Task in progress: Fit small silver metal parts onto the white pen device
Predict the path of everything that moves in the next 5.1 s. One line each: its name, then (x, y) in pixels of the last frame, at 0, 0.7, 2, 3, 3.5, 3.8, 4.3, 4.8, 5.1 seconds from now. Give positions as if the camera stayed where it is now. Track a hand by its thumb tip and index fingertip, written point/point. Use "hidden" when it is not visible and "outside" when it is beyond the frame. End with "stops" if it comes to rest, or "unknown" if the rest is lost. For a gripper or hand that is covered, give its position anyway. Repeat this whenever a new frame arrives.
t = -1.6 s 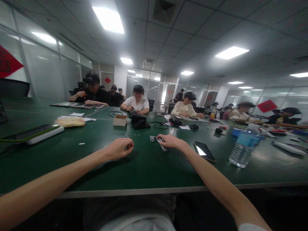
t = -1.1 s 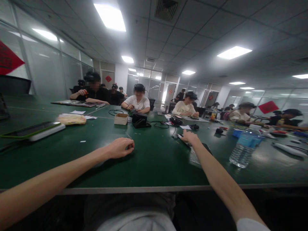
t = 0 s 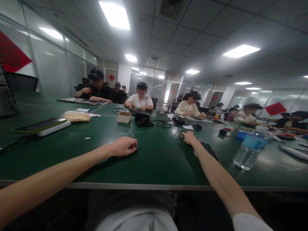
right hand: (185, 139)/(182, 133) (184, 139)/(182, 134) (184, 137)/(188, 131) stops

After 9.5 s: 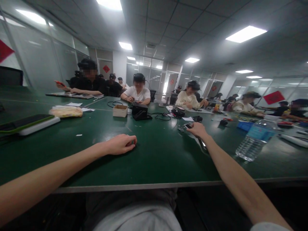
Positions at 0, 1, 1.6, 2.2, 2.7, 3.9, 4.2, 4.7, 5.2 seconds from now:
white pen device with black screen: (192, 131) (189, 131) (189, 131) (189, 129) (188, 127) (188, 128) (188, 128) (180, 126) (146, 149)

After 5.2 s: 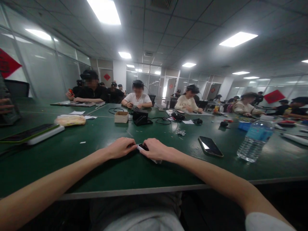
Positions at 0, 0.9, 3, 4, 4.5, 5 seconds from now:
white pen device with black screen: (148, 153) (134, 154) stops
left hand: (138, 146)/(135, 148) (132, 142)/(135, 144) (134, 142)/(135, 144) (131, 145)/(133, 146) stops
right hand: (139, 151)/(144, 149) (170, 123)/(169, 121) (176, 134)/(172, 133) (173, 137)/(173, 135) (175, 136)/(173, 136) (172, 135)/(169, 133)

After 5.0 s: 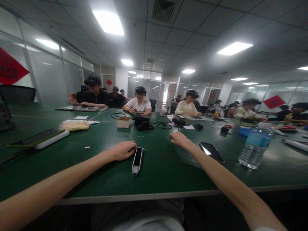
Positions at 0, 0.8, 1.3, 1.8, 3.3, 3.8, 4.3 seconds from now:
right hand: (173, 140)/(171, 139) (148, 149)/(146, 147) (150, 149)/(147, 149) (149, 148)/(146, 149) (145, 152)/(143, 150) stops

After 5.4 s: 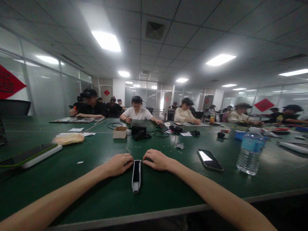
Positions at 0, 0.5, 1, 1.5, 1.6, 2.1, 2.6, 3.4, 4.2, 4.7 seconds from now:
right hand: (144, 163)/(143, 161) (173, 150)/(171, 150) (172, 151)/(171, 151) (172, 150)/(172, 151) (172, 151)/(172, 151) (172, 151)/(172, 152) (172, 151)/(171, 151) (171, 150)/(171, 150) stops

